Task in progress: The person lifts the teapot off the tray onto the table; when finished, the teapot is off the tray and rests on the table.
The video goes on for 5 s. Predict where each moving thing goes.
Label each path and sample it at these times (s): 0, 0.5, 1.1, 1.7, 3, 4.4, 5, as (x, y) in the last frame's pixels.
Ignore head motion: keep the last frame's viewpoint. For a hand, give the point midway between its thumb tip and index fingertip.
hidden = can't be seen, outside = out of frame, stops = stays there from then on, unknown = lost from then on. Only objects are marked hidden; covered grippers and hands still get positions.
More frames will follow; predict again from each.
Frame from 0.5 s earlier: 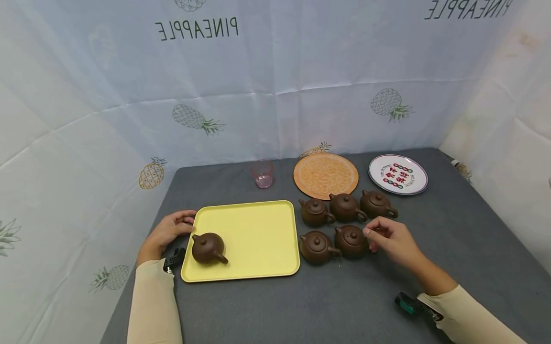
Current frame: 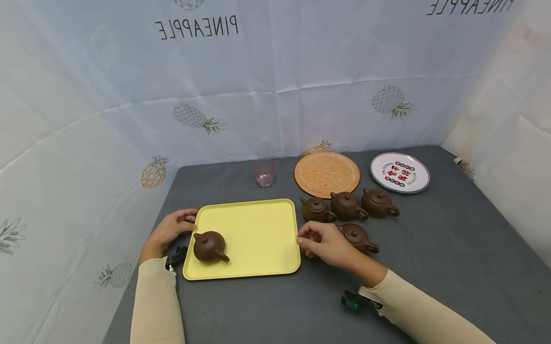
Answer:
brown clay teapot: (209, 247) (209, 247) (209, 247) (208, 247) (224, 238) (323, 214) (369, 219)
right hand: (298, 243) (243, 256) (212, 258) (219, 260) (235, 252) (346, 226) (393, 232)

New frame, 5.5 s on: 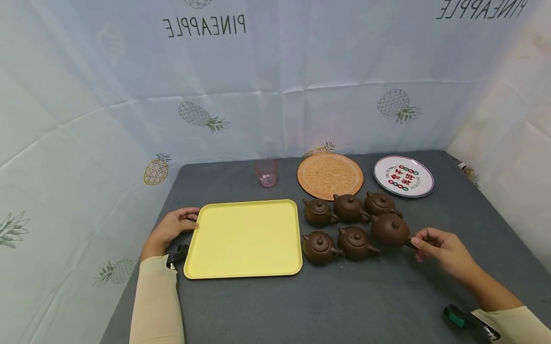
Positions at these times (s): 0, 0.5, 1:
brown clay teapot: (390, 230) (393, 238) (393, 242)

